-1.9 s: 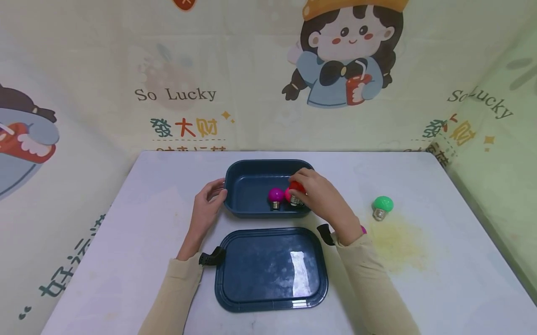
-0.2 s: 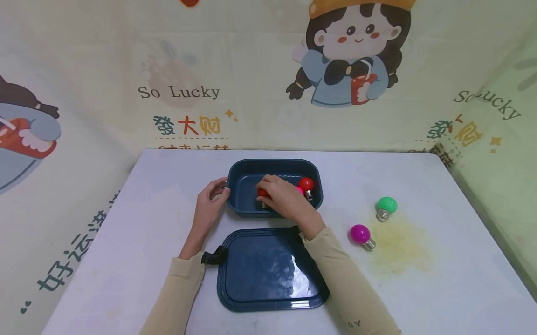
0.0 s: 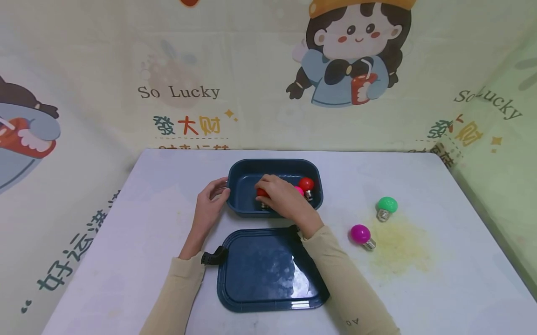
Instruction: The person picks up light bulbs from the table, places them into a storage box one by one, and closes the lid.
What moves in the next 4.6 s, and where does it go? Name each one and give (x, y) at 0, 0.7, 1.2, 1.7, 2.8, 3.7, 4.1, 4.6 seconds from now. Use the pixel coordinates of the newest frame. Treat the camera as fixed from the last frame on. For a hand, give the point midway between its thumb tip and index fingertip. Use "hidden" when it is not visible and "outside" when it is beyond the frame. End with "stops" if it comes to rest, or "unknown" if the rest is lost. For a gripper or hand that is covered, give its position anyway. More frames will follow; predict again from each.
right hand: (255, 197) (253, 198) (253, 198) (255, 196) (281, 199) (315, 200) (327, 204) (338, 212)

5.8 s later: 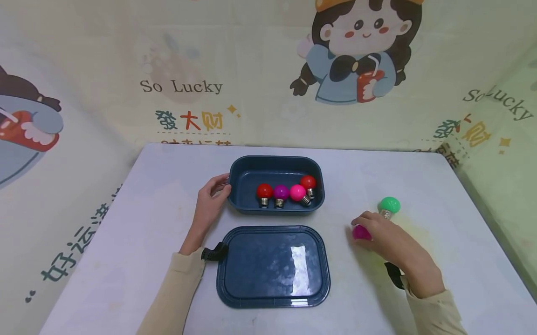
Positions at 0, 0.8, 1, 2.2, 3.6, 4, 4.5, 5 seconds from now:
purple light bulb: (362, 233) (354, 223) (350, 220) (322, 195) (296, 179) (291, 176) (285, 175) (280, 177)
right hand: (357, 239) (349, 229) (346, 226) (320, 200) (293, 186) (288, 182) (282, 181) (277, 182)

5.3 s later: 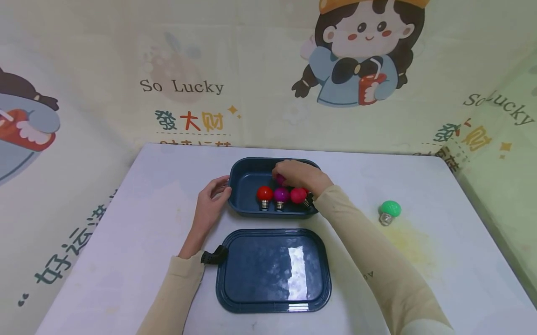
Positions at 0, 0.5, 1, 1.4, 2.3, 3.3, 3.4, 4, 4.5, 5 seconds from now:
green light bulb: (389, 211) (389, 211) (389, 211) (389, 211) (389, 211) (389, 211) (389, 211) (395, 208) (394, 208) (380, 198)
right hand: (277, 184) (277, 184) (288, 186) (299, 190) (330, 197) (372, 203) (376, 203) (390, 207) (388, 207) (373, 197)

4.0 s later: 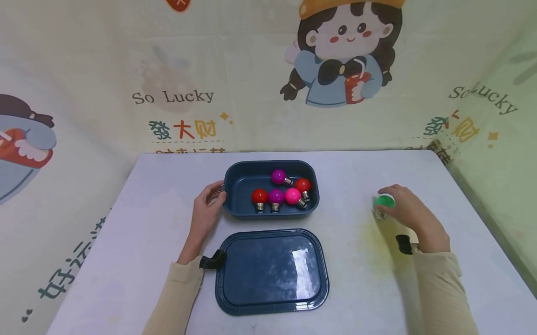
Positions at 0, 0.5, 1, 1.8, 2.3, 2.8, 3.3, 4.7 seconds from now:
green light bulb: (384, 203) (383, 203) (368, 194) (339, 183) (317, 178) (292, 178) (266, 184) (238, 197)
right hand: (381, 203) (380, 202) (364, 194) (335, 182) (313, 177) (285, 178) (259, 184) (232, 200)

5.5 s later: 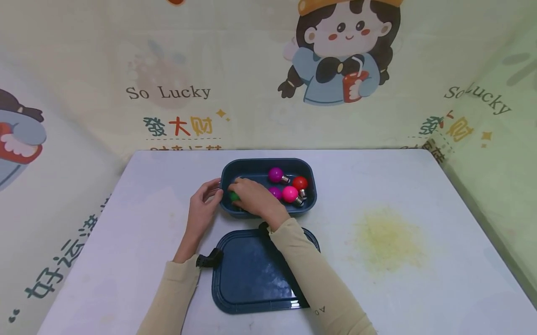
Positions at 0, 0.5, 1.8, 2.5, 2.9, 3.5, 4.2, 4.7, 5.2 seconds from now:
left hand: (219, 185) (220, 185) (217, 183) (211, 189) (208, 198) (210, 211) (216, 226) (217, 234) (218, 241)
right hand: (229, 199) (228, 200) (233, 194) (255, 196) (269, 201) (290, 210) (308, 224) (310, 235) (310, 240)

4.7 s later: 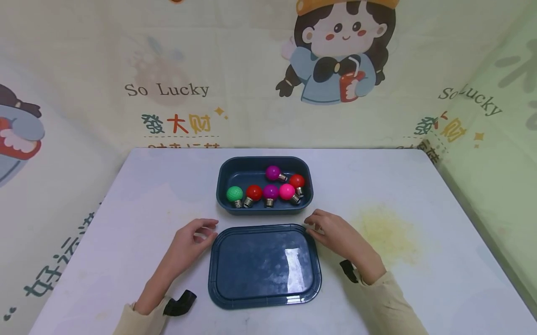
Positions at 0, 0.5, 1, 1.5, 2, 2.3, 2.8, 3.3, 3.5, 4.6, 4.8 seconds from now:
dark blue box lid: (264, 266) (264, 266) (266, 266) (267, 263) (268, 257) (267, 254) (267, 246) (264, 238) (263, 232) (258, 201) (258, 193)
left hand: (215, 231) (215, 238) (215, 241) (215, 238) (215, 234) (214, 232) (212, 226) (206, 222) (203, 217) (186, 193) (184, 189)
right hand: (307, 232) (307, 237) (308, 235) (310, 229) (309, 224) (310, 221) (312, 213) (312, 208) (314, 203) (322, 184) (323, 180)

